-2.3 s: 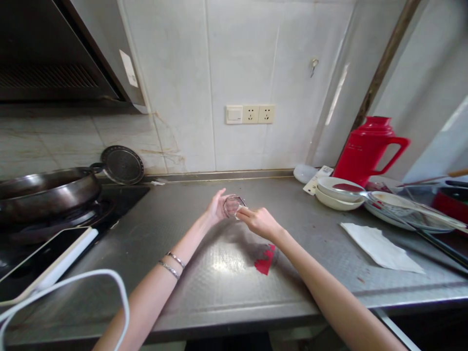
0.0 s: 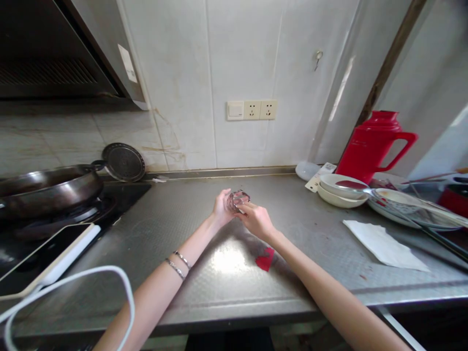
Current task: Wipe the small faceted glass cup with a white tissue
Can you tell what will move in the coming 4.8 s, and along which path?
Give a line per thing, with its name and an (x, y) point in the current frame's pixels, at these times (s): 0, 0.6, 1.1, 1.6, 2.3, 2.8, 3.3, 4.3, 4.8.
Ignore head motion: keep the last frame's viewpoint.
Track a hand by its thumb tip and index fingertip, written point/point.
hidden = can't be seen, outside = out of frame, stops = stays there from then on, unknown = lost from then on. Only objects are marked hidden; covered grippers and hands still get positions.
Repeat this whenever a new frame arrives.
small faceted glass cup: (238, 202) (230, 204) (230, 204) (231, 203) (231, 205) (228, 202) (233, 201) (229, 204) (232, 206)
small folded white tissue: (240, 207) (231, 206) (227, 204) (228, 203) (233, 206) (226, 201) (233, 200) (229, 204) (235, 211)
left hand: (231, 190)/(241, 195) (228, 192)/(234, 197) (225, 192)/(231, 196) (227, 191)/(234, 195) (231, 193)/(237, 198) (224, 190)/(230, 194) (227, 191)/(235, 193) (222, 196)/(230, 194) (222, 193)/(234, 198)
right hand: (238, 214)/(235, 212) (236, 217)/(229, 214) (233, 222)/(226, 209) (234, 218)/(229, 211) (239, 214)/(233, 215) (237, 216)/(227, 210) (236, 212)/(231, 211) (228, 219)/(226, 219) (244, 217)/(235, 217)

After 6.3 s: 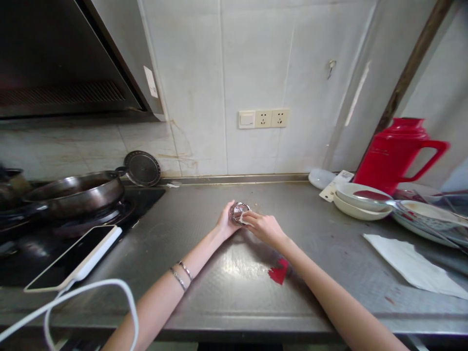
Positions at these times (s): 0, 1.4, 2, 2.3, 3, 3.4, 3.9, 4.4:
right hand: (248, 226)/(241, 223) (251, 224)/(240, 220) (242, 223)/(239, 219) (248, 226)/(241, 225) (238, 224)/(232, 218) (250, 225)/(241, 222) (250, 221)/(238, 217) (239, 223)/(235, 220)

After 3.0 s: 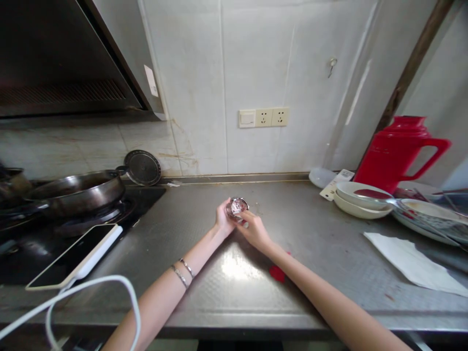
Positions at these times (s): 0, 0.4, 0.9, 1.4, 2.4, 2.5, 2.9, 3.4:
small folded white tissue: (235, 208) (244, 214) (239, 208) (238, 208) (240, 213) (243, 215) (258, 196) (236, 203)
left hand: (231, 199)/(240, 202) (232, 200)/(242, 202) (233, 196)/(240, 201) (232, 198)/(243, 202) (233, 200)/(241, 205) (233, 200)/(242, 206) (233, 202)/(245, 207) (236, 202)/(248, 215)
right hand: (238, 223)/(232, 216) (250, 223)/(241, 220) (250, 219)/(238, 215) (240, 222)/(236, 219) (240, 225)/(233, 224) (239, 221)/(234, 220) (263, 198)/(259, 198) (246, 209)/(236, 207)

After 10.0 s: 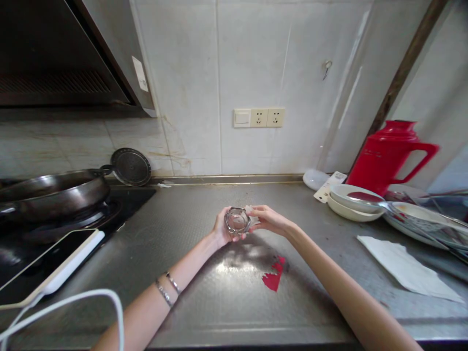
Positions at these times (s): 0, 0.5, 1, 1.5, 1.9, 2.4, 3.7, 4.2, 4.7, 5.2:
small faceted glass cup: (237, 220) (243, 218) (245, 211) (234, 206) (237, 208) (239, 210) stops
small folded white tissue: (249, 210) (253, 208) (254, 205) (248, 210) (245, 217) (254, 194) (239, 210) stops
left hand: (232, 207)/(247, 219) (232, 201)/(248, 215) (255, 228)/(236, 200) (245, 218)/(232, 199) (247, 223)/(236, 199) (249, 224)/(239, 201) (246, 231)/(240, 206) (245, 229)/(239, 207) (244, 229)/(240, 207) (248, 226)/(241, 206)
right hand: (246, 213)/(241, 216) (249, 211)/(247, 214) (248, 212)/(246, 203) (253, 208)/(241, 206) (252, 213)/(239, 213) (257, 196)/(252, 195) (248, 218)/(234, 211) (248, 212)/(237, 206) (249, 211)/(239, 205) (249, 215)/(239, 208)

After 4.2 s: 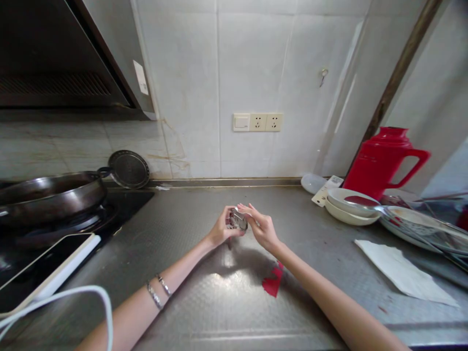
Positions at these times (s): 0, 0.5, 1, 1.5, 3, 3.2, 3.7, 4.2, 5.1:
left hand: (244, 234)/(239, 211) (244, 233)/(240, 211) (247, 230)/(240, 210) (247, 230)/(241, 210) (243, 221)/(242, 214) (244, 222)/(243, 215) (244, 222)/(243, 213) (239, 215)/(241, 214) (247, 233)/(236, 205)
right hand: (247, 216)/(237, 210) (248, 215)/(238, 209) (248, 219)/(238, 212) (248, 224)/(236, 215) (247, 221)/(237, 214) (251, 214)/(242, 207) (250, 217)/(241, 207) (246, 214)/(241, 202) (235, 225)/(236, 204)

